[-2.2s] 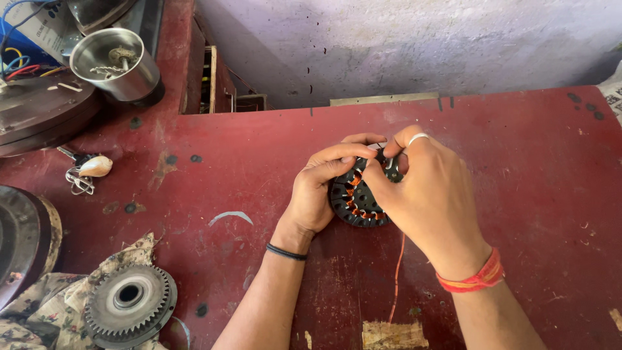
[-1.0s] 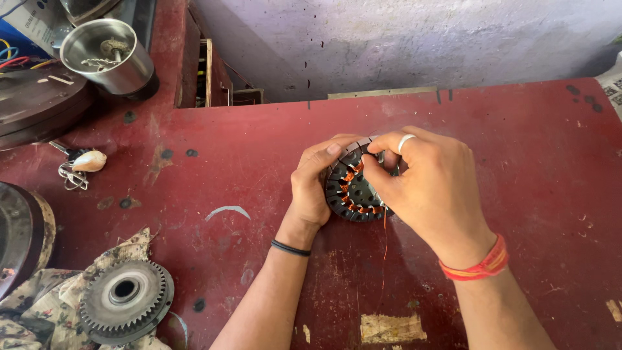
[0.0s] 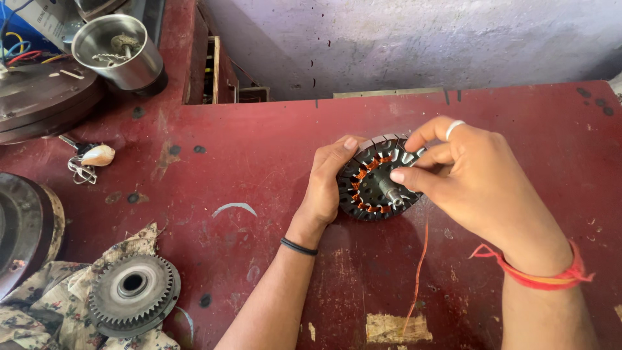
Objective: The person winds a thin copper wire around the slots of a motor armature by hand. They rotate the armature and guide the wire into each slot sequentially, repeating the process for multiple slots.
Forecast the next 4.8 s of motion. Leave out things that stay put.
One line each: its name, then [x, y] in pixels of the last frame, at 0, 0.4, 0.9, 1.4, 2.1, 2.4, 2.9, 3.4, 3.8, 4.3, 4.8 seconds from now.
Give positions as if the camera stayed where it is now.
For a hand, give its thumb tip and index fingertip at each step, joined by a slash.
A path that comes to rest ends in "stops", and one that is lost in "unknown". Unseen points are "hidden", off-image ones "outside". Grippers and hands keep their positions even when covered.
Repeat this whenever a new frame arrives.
round black slotted motor armature with copper coils: [379, 179] [382, 179] [386, 182] [384, 185] [385, 180] [387, 181] [389, 183] [389, 182] [390, 182] [392, 182] [388, 179]
thin copper wire: [420, 267] [437, 289] [338, 222] [342, 211] hidden hidden hidden [329, 283] [337, 285] [338, 286] [335, 275]
left hand: [349, 140]/[377, 149] [355, 142]/[367, 165] [370, 157]/[376, 143] [369, 155]/[376, 148] [379, 162]/[377, 142] [382, 165]/[379, 144] [383, 167]/[382, 146] [387, 167]/[385, 147] [389, 163]/[387, 147] [390, 165]/[386, 149] [370, 157]/[375, 152]
right hand: [399, 176]/[409, 160] [399, 191]/[398, 185] [323, 284]/[326, 278] outside [390, 153]/[385, 144] [393, 157]/[387, 146] [400, 162]/[393, 145] [403, 159]/[395, 145] [400, 157]/[394, 148] [403, 162]/[397, 150] [394, 163]/[385, 150]

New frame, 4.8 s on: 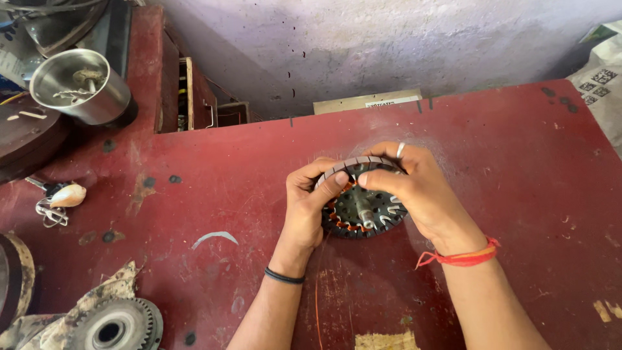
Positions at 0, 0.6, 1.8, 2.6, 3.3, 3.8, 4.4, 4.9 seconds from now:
round black slotted motor armature with copper coils: [363, 197] [357, 194] [360, 175] [357, 170] [362, 173] [363, 184] [368, 194] [376, 219]
thin copper wire: [317, 297] [328, 240] hidden hidden hidden hidden hidden hidden
left hand: [344, 177]/[349, 172] [338, 177]/[342, 168] [332, 162]/[312, 180] [335, 194]/[350, 195] outside [341, 169]/[328, 125] [366, 155]/[373, 142] [385, 200]/[392, 170]
right hand: [367, 182]/[358, 169] [359, 186]/[358, 173] [364, 155]/[363, 149] [367, 150]/[359, 128] [371, 152]/[362, 129] [368, 161]/[357, 137] [362, 190]/[376, 199] [395, 212]/[392, 203]

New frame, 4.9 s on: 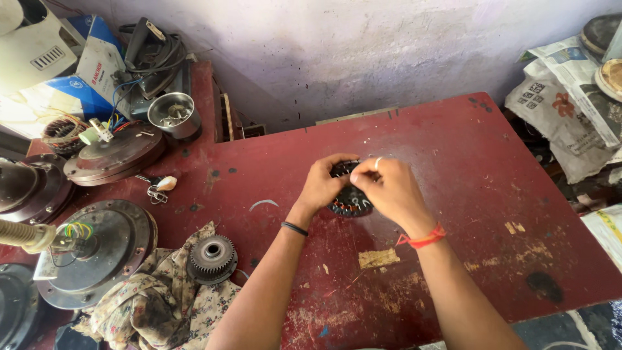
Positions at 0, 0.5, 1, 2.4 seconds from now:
left hand: [354, 178]/[357, 159] [346, 170]/[352, 161] [346, 170]/[347, 163] [355, 158]/[356, 160]
right hand: [356, 179]/[355, 175] [355, 165]/[355, 164] [363, 171]/[368, 167] [355, 192]/[357, 185]

